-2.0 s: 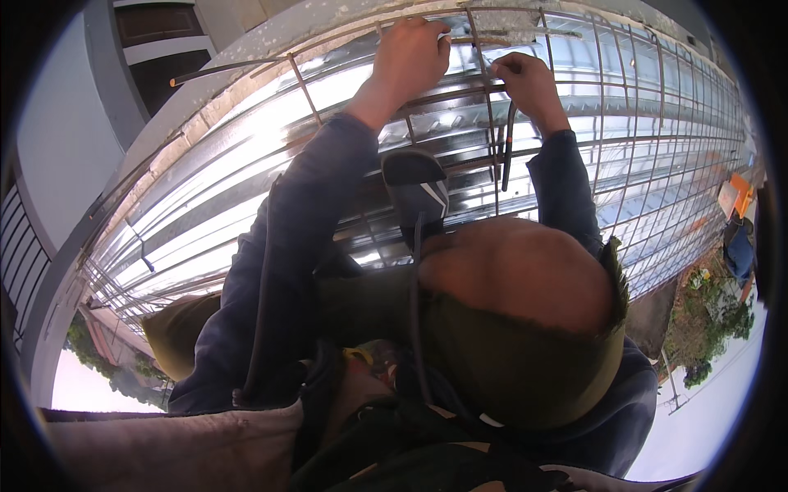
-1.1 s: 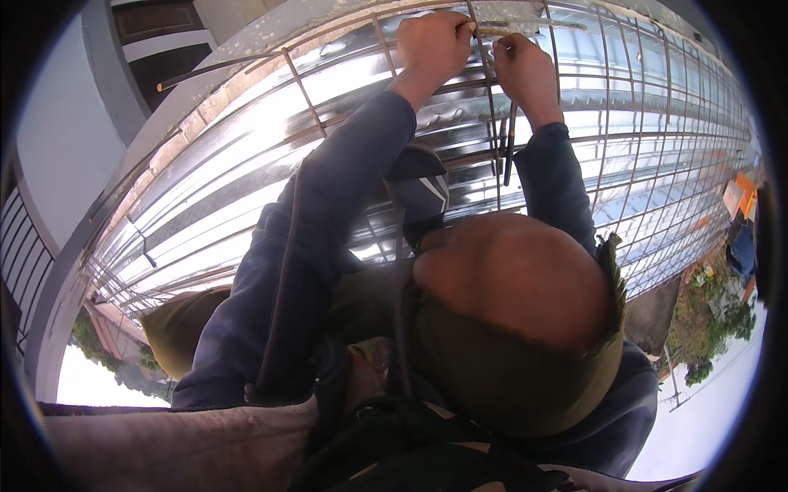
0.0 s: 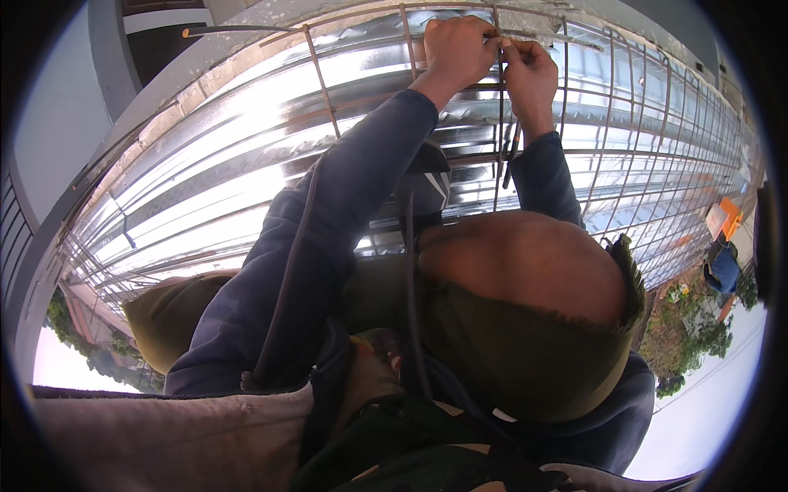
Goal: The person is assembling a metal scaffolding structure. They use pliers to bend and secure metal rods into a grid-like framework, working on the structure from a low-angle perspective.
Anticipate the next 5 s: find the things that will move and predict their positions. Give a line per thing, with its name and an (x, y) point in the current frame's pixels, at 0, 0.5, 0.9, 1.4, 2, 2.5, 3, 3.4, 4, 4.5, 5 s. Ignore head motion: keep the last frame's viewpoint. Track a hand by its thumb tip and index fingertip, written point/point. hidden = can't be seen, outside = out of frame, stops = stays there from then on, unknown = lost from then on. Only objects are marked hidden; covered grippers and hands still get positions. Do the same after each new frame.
long-handled pincer pliers: (507, 135) (507, 135) (507, 135) (507, 135) (507, 135) (522, 123) (544, 108) (543, 66) (527, 54) (544, 81) (533, 68)
left hand: (498, 41)/(493, 35) (499, 35)/(492, 33) (492, 43)/(494, 37) (495, 32)/(492, 27) (498, 37)/(491, 32) (493, 58)/(490, 60) (499, 60)/(506, 73) (500, 62)/(501, 70) (515, 62)/(516, 69) (592, 175)/(592, 181) (558, 115)/(568, 89)
right hand: (504, 42)/(505, 46) (511, 43)/(517, 52) (503, 50)/(502, 49) (510, 41)/(511, 48) (491, 72)/(493, 63) (527, 120)/(545, 112) (545, 131)/(546, 120) (570, 89)/(568, 81) (561, 73)/(564, 68) (554, 100)/(566, 79) (571, 113)/(580, 114)

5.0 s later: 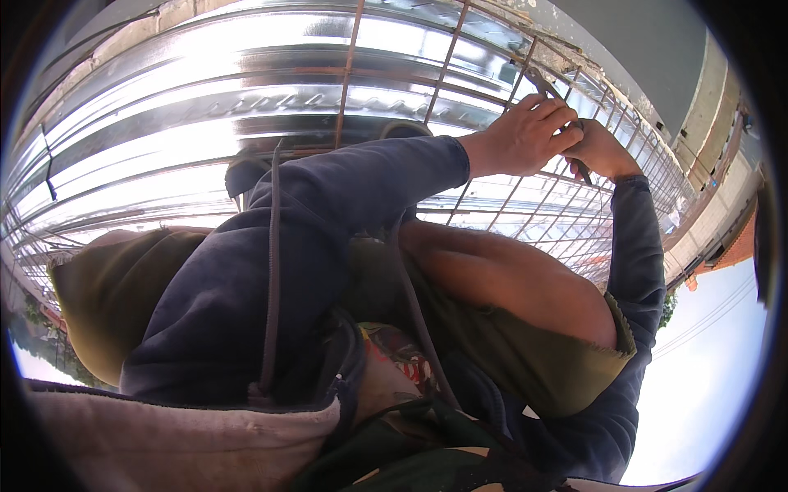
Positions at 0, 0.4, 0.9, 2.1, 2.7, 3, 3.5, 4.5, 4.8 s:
long-handled pincer pliers: (558, 108) (566, 126) (577, 127) (581, 123) (538, 123) (481, 87) (193, 124) (181, 152) (181, 152)
left hand: (553, 148)/(574, 134) (562, 132)/(563, 125) (578, 132)/(574, 127) (578, 127)/(571, 125) (537, 114)/(509, 105) (456, 35)/(464, 40) (232, 97)/(228, 51) (310, 65)/(305, 54) (342, 72)/(344, 65)
right hand: (560, 149)/(566, 151) (573, 151)/(583, 147) (579, 151)/(595, 135) (583, 133)/(587, 131) (506, 163)/(517, 149) (464, 139)/(463, 108) (455, 114)/(465, 122) (553, 160)/(548, 142) (552, 195)/(545, 157)

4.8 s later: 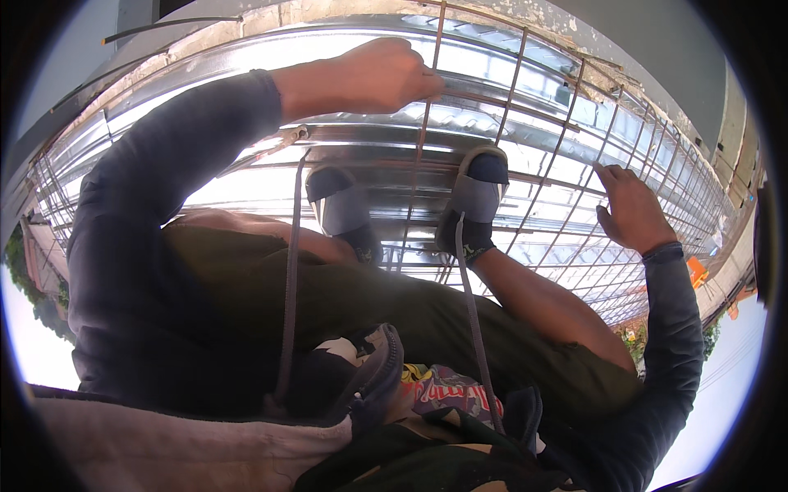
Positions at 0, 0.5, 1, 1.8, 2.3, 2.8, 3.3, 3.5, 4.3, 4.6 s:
left hand: (419, 90)/(420, 84) (433, 51)/(423, 43) (426, 54)/(428, 51) (424, 27)/(415, 24) (426, 34)/(424, 29) (409, 46)/(424, 36) (434, 50)/(423, 41) (441, 44)/(427, 40) (315, 134)/(305, 110) (299, 137)/(291, 117)
right hand: (608, 203)/(599, 166) (460, 60)/(461, 61) (456, 66)/(453, 67) (438, 45)/(437, 44) (453, 49)/(450, 50) (421, 52)/(422, 46) (445, 22)/(445, 24) (457, 52)/(459, 53) (440, 72)/(446, 75) (426, 73)/(429, 57)

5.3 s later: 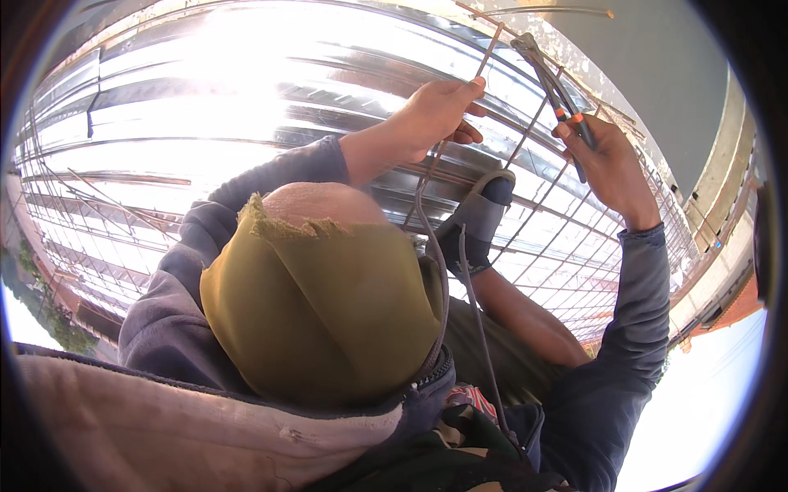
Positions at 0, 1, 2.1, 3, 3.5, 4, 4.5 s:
long-handled pincer pliers: (558, 98) (536, 90) (564, 44) (555, 32) (575, 79) (564, 53) (573, 70)
left hand: (479, 77)/(480, 94) (535, 101)/(541, 114) (580, 99)/(593, 50) (585, 108)/(596, 44) (566, 99)/(576, 78) (574, 104)/(599, 56) (576, 94)/(586, 55)
right hand: (560, 123)/(565, 138) (550, 112)/(565, 96) (600, 39)/(589, 27) (596, 25)/(583, 10) (605, 95)/(596, 70) (601, 73)/(600, 59) (605, 74)/(600, 58)

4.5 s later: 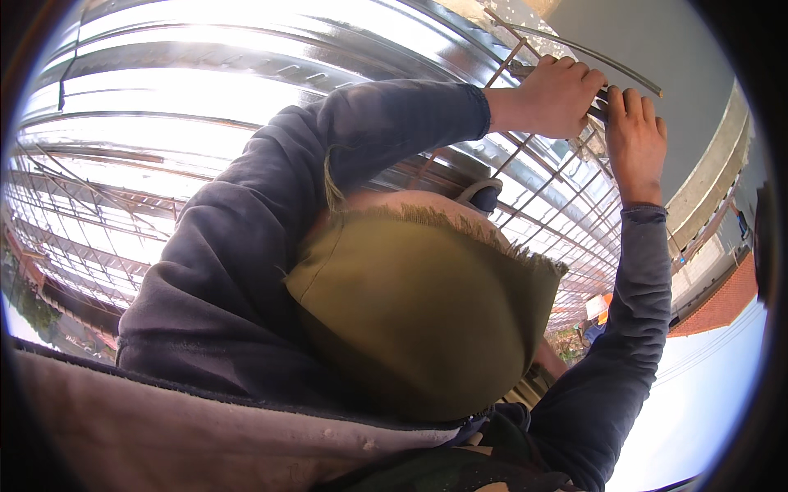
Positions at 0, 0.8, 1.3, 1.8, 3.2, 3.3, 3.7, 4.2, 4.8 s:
long-handled pincer pliers: (589, 101) (595, 116) (592, 115) (588, 117) (585, 135) (579, 137) (564, 143) (526, 147) (362, 25)
left hand: (581, 120)/(601, 86) (574, 114)/(585, 103) (575, 118)/(584, 100) (580, 126)/(574, 108) (573, 140)/(590, 117) (568, 148)/(585, 122) (541, 160)/(582, 154) (524, 119)/(526, 116) outside
right hand: (615, 109)/(615, 93) (603, 135)/(614, 116) (609, 132)/(616, 110) (601, 126)/(604, 124) (583, 148)/(595, 144) (566, 158)/(578, 156) (553, 189)/(564, 174) (528, 207)/(555, 179) (591, 164)/(581, 168)

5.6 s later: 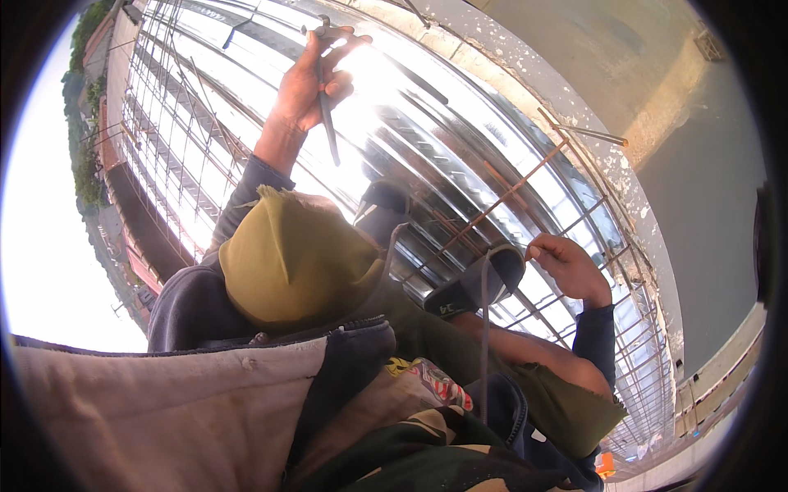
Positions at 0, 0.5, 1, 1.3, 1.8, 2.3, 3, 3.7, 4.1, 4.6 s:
long-handled pincer pliers: (339, 80) (277, 136) (246, 116) (200, 231) (260, 247) (273, 261) (267, 264) stops
thin steel rod: (204, 96) (204, 96) hidden hidden hidden hidden (197, 202) (376, 219) (391, 198) (378, 205)
left hand: (308, 35)/(355, 34) (289, 98)/(301, 87) (263, 75)/(283, 74) (241, 96)/(254, 77) (274, 214)/(266, 223) (280, 234)/(271, 236) (205, 201)/(207, 202) (335, 257)/(332, 255) (347, 256)/(342, 253) (329, 268)/(324, 254)
right hand: (531, 251)/(529, 259) (457, 171)/(457, 182) (409, 134)/(396, 82) (352, 87)/(339, 91) (491, 146)/(489, 149) (437, 184)/(446, 182) (418, 194)/(426, 188) (452, 169)/(451, 152) (458, 150)/(457, 140) (467, 127)/(460, 116)

